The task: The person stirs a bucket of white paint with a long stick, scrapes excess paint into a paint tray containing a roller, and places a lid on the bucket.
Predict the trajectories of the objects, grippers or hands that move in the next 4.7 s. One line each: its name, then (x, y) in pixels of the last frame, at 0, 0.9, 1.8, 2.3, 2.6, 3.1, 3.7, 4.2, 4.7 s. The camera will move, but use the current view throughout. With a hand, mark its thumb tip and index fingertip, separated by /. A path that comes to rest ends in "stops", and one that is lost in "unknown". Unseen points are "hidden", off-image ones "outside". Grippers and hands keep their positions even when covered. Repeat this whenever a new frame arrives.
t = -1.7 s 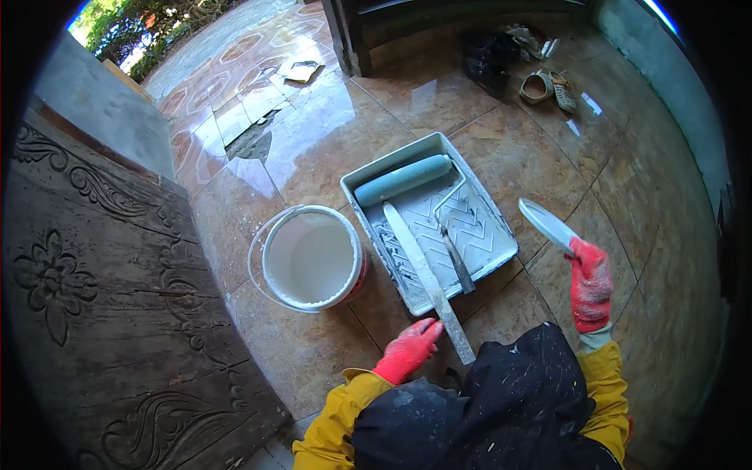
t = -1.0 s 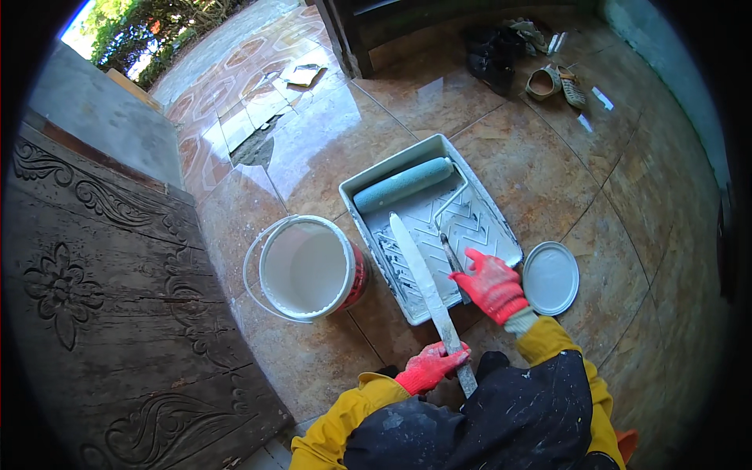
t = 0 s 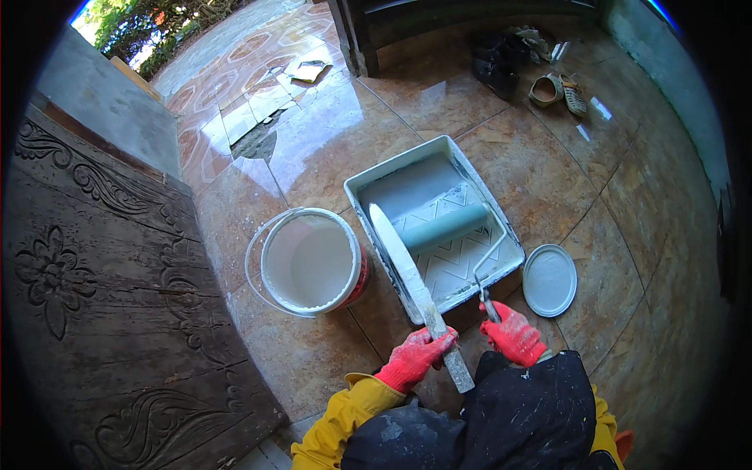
white paint bucket: (311, 261) (311, 261) (316, 251) (315, 235) (317, 235) (321, 233) (325, 227) stops
long flat stirring stick: (418, 293) (450, 242) (474, 223) (470, 222) (484, 213) (404, 215) (330, 192) (288, 180) (308, 208)
blue paint roller: (441, 229) (436, 251) stops
left hand: (450, 337)/(455, 335) (475, 277)/(483, 285) (283, 278)/(268, 261) (281, 258)/(261, 239) (283, 261)/(263, 239) (285, 254)/(266, 232) (283, 242)/(270, 230) stops
right hand: (487, 325)/(483, 310) (479, 294)/(475, 288) (527, 284)/(519, 250) (524, 292)/(521, 267) (540, 291)/(538, 265) (524, 274)/(506, 234) (333, 206)/(312, 186) (236, 169)/(251, 175) (237, 176)/(261, 192)

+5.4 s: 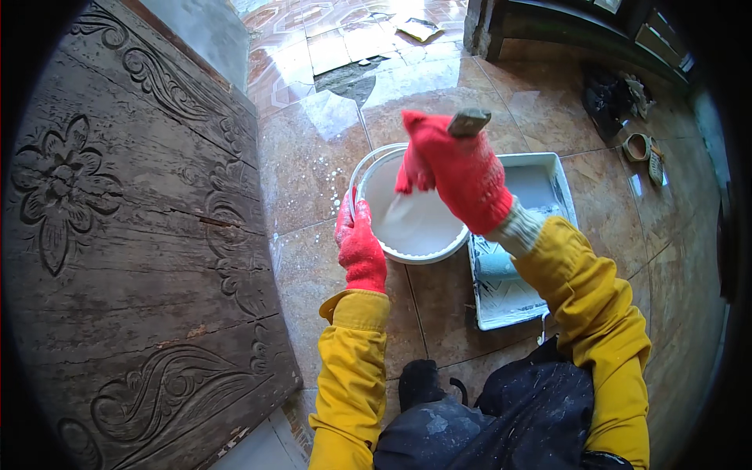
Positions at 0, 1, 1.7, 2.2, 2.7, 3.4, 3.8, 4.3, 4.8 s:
long flat stirring stick: (423, 174) (443, 189) (426, 170) (429, 189) (440, 185) (430, 182) (455, 185) (506, 218) (506, 254)
right hand: (410, 115)/(412, 153) (419, 118)/(432, 157) (411, 130)/(414, 155) (401, 134)/(408, 155) (411, 117)/(426, 152) (424, 133)/(433, 169) (464, 116)/(472, 162) (548, 224)/(536, 202) (564, 281)/(551, 258)

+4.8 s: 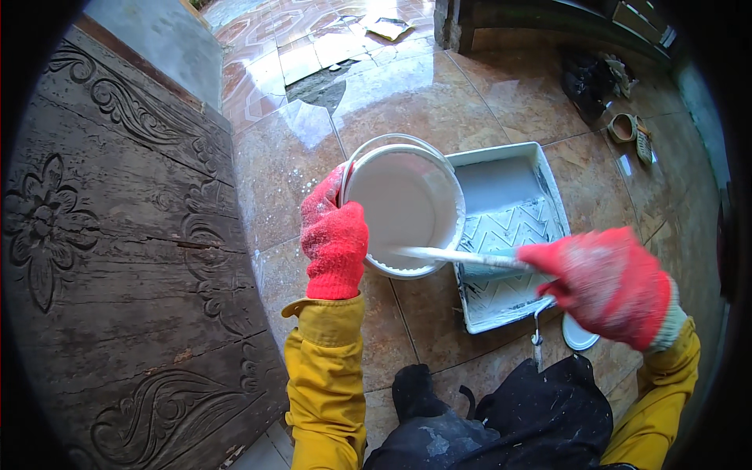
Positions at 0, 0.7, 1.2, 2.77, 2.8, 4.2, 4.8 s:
white paint bucket: (401, 210) (399, 210) (415, 210) (407, 189) (406, 189) (375, 197) (378, 197)
long flat stirring stick: (484, 260) (462, 248) (481, 209) (569, 223) (567, 222) (561, 203) (546, 227)
left hand: (351, 204)/(350, 169) (356, 197)/(352, 164) (389, 183)/(387, 152) (365, 151)/(365, 126) (362, 152)/(363, 126) (329, 208)/(309, 187) (468, 295)/(454, 268)
right hand: (550, 284)/(534, 260) (548, 265)/(516, 241) (556, 237)/(526, 209) (633, 281)/(621, 253) (632, 277)/(620, 248) (640, 236)/(615, 213) (603, 286)/(592, 256)

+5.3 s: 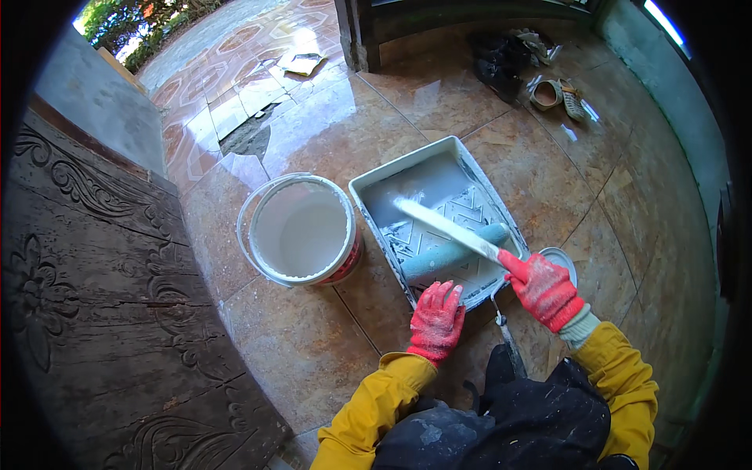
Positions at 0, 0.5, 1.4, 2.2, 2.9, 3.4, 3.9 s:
long flat stirring stick: (458, 233) (470, 232) (483, 219) (471, 224) (474, 233) (462, 239) (476, 224)
left hand: (461, 309)/(458, 288) (461, 316)/(458, 305) (471, 314)/(465, 307) (473, 306)/(470, 292) stops
right hand: (513, 279)/(506, 253) (523, 279)/(519, 253) (532, 259)/(527, 239) (515, 266)/(512, 237) (526, 274)/(522, 246) (517, 279)/(512, 250) (521, 267)/(520, 238)

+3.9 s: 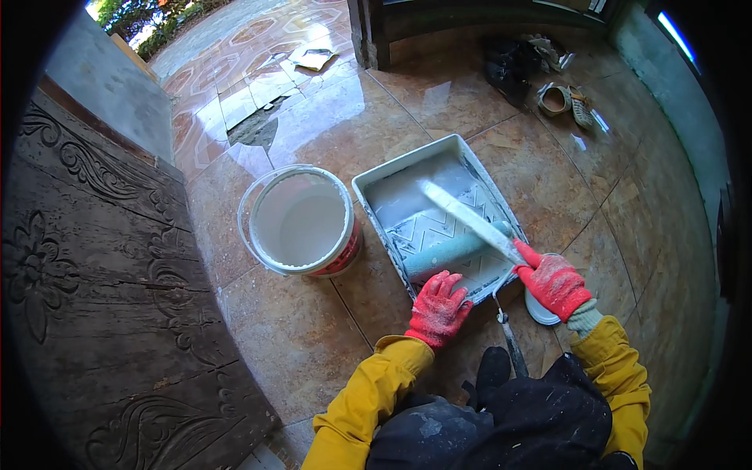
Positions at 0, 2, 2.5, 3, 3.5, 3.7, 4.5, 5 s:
long flat stirring stick: (477, 223) (469, 234) (461, 207) (487, 217) (461, 226) (488, 223) (485, 219) (478, 217)
blue paint roller: (458, 249) (458, 249) (458, 249) (458, 249) (458, 249) (458, 249) (449, 230) (456, 252)
left hand: (467, 305)/(465, 290) (467, 305)/(465, 291) (469, 305)/(466, 292) (467, 306)/(465, 292) (467, 306)/(466, 292) (481, 309)/(476, 289) (497, 270)/(491, 267) (505, 296)/(503, 289)
right hand: (521, 269)/(521, 240) (522, 274)/(520, 246) (520, 236)/(502, 218) (544, 248)/(532, 233) (522, 268)/(512, 245) (539, 265)/(528, 244) (531, 254)/(520, 244) (527, 255)/(520, 235)

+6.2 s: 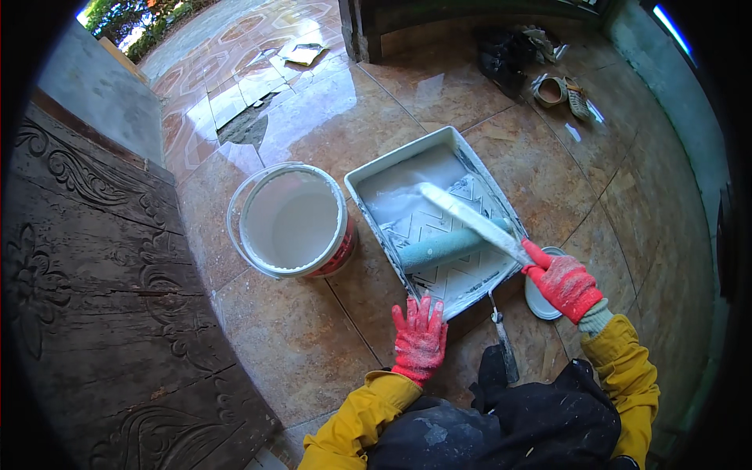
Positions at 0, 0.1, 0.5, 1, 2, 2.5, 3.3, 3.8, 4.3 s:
long flat stirring stick: (479, 224) (493, 211) (477, 213) (484, 225) (488, 229) (488, 229) (488, 229) (488, 215) (482, 203)
left hand: (443, 329)/(437, 305) (442, 333)/(439, 308) (417, 318)/(417, 300) (488, 307)/(497, 274) (520, 326)/(531, 301) (516, 308)/(530, 300) (467, 337)/(484, 315) (424, 310)/(427, 310) (301, 292)/(274, 281)
right hand: (530, 269)/(526, 243) (539, 257)/(537, 232) (513, 264)/(517, 234) (500, 297)/(501, 293) (525, 330)/(531, 322) (535, 325)/(538, 319) (485, 318)/(486, 313) (524, 273)/(525, 239) (530, 255)/(522, 229)

